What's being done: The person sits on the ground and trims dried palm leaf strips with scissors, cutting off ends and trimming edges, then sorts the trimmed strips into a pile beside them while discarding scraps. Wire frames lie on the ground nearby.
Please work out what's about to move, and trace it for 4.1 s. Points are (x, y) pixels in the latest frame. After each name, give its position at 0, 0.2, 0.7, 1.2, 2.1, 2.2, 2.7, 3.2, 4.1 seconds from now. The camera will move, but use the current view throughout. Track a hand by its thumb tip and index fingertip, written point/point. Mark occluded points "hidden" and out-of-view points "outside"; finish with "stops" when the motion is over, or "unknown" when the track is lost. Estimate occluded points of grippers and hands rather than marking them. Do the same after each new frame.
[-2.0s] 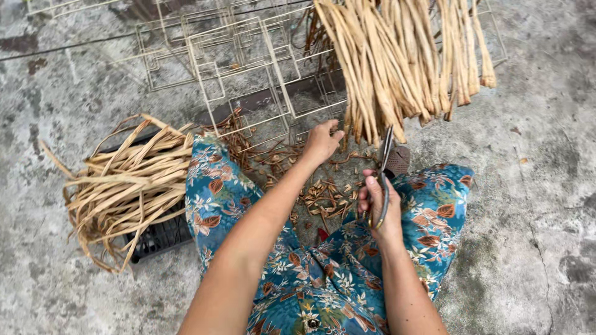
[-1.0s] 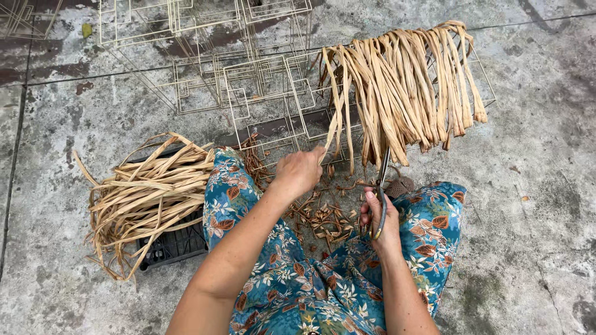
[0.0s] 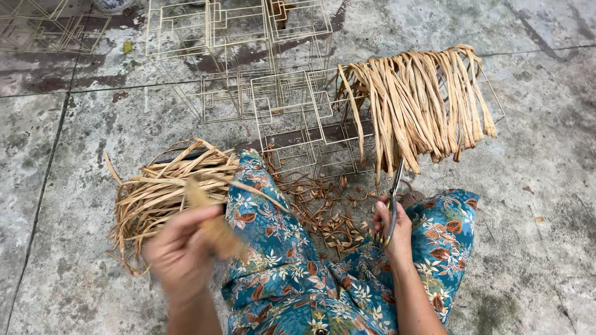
metal scissors: (393, 198) (394, 194) (434, 205) (407, 204) (372, 200) (374, 199) (353, 222) (355, 220) (350, 222)
dried palm leaf strip: (210, 191) (244, 185) (321, 189) (339, 185) (354, 222) (357, 217) (341, 222) (340, 229) (330, 231)
left hand: (203, 222)/(204, 206) (300, 208)/(302, 194) (355, 217)/(361, 212) (365, 223)/(363, 192) (343, 199)/(338, 179) (350, 200)/(335, 182) (339, 194)/(341, 174) (335, 201)/(336, 188) (331, 199)/(333, 192)
right hand: (379, 202)/(378, 197) (365, 212)/(379, 192) (384, 221)/(412, 190) (361, 222)/(388, 189) (350, 217)/(367, 191) (353, 213)/(372, 191) (336, 228)/(357, 204) (334, 250)/(360, 209) (335, 250)/(345, 219)

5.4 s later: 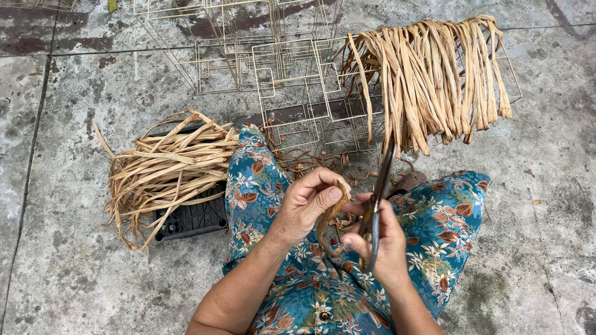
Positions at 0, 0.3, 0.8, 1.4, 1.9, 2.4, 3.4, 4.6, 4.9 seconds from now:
metal scissors: (376, 202) (316, 224) (318, 237) (368, 210) (371, 197) (386, 183) (402, 171) (397, 174) (384, 215)
dried palm leaf strip: (323, 228) (302, 224) (303, 279) (294, 258) (282, 286) hidden hidden hidden hidden
dried palm leaf strip: (365, 87) (365, 87) (365, 87) (365, 87) (365, 87) (365, 87) (365, 87) (331, 165) (348, 187)
left hand: (337, 190)/(343, 188) (255, 182)/(263, 177) (304, 184)/(309, 183) (320, 187)/(325, 181) (272, 177)/(278, 173) outside (321, 124)/(324, 118) (351, 184)/(352, 160) (354, 187)/(359, 179)
right hand: (342, 236)/(360, 200) (313, 235)/(315, 211) (328, 238)/(323, 218) (352, 221)/(361, 194) (361, 211)/(359, 200) (378, 193)/(374, 189) (395, 177)/(388, 173) (385, 186)/(386, 174) (367, 243)/(383, 200)

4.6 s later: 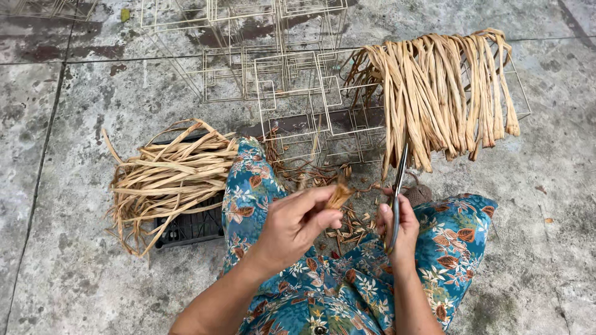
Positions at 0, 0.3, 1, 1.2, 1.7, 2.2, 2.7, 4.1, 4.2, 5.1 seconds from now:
metal scissors: (396, 194) (379, 238) (373, 235) (389, 228) (325, 223) (360, 201) (374, 202) stops
dried palm leaf strip: (321, 191) (340, 212) (328, 217) (289, 199) (219, 206) (207, 214) (197, 212) (175, 170) hidden hidden
left hand: (340, 212)/(343, 186) (346, 212)/(352, 203) (335, 216)/(333, 205) (288, 187)/(299, 177) (136, 187)/(160, 177) (42, 213)/(74, 205) (5, 220)/(32, 215) (218, 172)/(215, 158) (237, 153)/(236, 141) (352, 144)/(364, 128)
right hand: (383, 205)/(385, 192) (361, 267)/(379, 221) (359, 269)/(372, 231) (368, 252)/(371, 225) (332, 235)/(314, 221) (352, 210)/(348, 198) (368, 209)/(362, 198) (382, 209)/(366, 202) (379, 207)/(363, 203) (375, 204)/(364, 200)

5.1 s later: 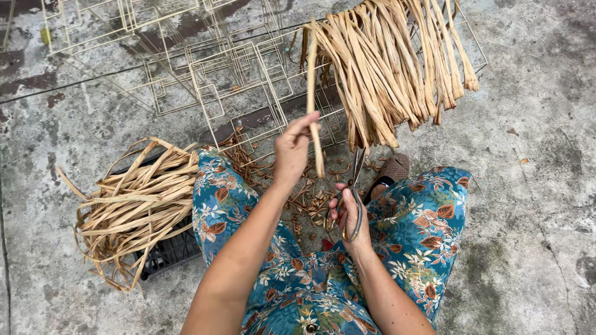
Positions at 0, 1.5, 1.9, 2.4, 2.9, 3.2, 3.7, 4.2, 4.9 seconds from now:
metal scissors: (352, 187) (300, 241) (329, 220) (337, 245) (330, 286) (340, 255) (368, 213) (384, 223) (316, 244)
dried palm leaf strip: (311, 98) (161, 287) (161, 282) (161, 237) (143, 231) (153, 232) (162, 231) (236, 273) (266, 312)
left hand: (311, 134)/(319, 115) (89, 330)/(103, 308) (32, 293)/(53, 279) outside outside outside/(2, 275) (46, 239)/(58, 233) (193, 199)/(203, 189) (285, 245)/(273, 229)
right hand: (348, 190)/(338, 186) (299, 272)/(291, 234) (321, 239)/(318, 222) (327, 269)/(334, 245) (313, 302)/(322, 253) (318, 273)/(333, 231) (353, 238)/(357, 220) (353, 244)/(375, 210) (292, 264)/(312, 222)

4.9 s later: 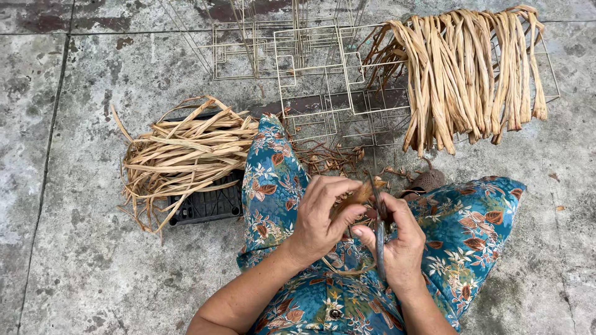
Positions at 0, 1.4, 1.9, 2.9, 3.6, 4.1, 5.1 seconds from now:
metal scissors: (379, 216) (425, 187) (413, 177) (425, 159) (433, 162) (436, 165) (509, 168)
dried palm leaf strip: (331, 261) (190, 113) (187, 130) hidden hidden hidden hidden
left hand: (360, 206)/(353, 188) (135, 147)/(128, 138) (184, 136)/(170, 117) (256, 219)/(257, 214) (264, 153)/(266, 147) (251, 164)/(253, 158) (417, 131)/(425, 126)
right hand: (352, 229)/(379, 196) (407, 196)/(408, 188) (400, 185)/(397, 180) (416, 158)/(410, 162) (423, 160)/(417, 164) (426, 163)/(422, 167) (513, 186)/(487, 168)

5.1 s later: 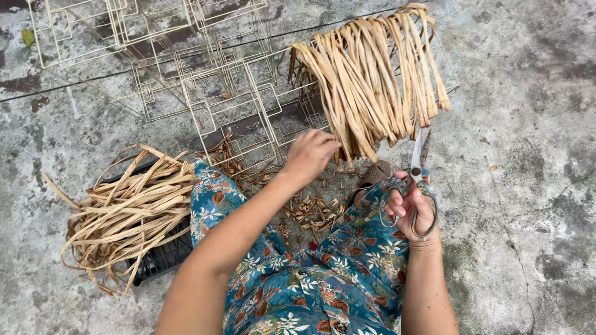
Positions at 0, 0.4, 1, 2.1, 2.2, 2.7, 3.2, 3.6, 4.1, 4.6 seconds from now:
metal scissors: (415, 173) (421, 171) (409, 168) (336, 208) (337, 207) (360, 196) (344, 186) (334, 137) (342, 154) (391, 164)
dried palm leaf strip: (327, 107) (327, 106) (245, 172) (308, 197) (309, 198) (293, 213) (199, 242) (171, 240) (156, 221) outside
left hand: (336, 152)/(341, 145) (336, 145)/(344, 141) (215, 198)/(215, 186) (318, 201)/(318, 189) (322, 202)/(319, 193) (282, 192)/(290, 178) (60, 246)/(103, 223) outside/(45, 243) outside outside
right hand: (420, 191)/(400, 175) (429, 189)/(404, 173) (406, 186)/(393, 166) (313, 235)/(335, 187) (316, 236)/(335, 189) (338, 220)/(345, 197) (338, 193)/(340, 191) (327, 135)/(329, 139) (333, 157)/(335, 163) (392, 175)/(378, 169)

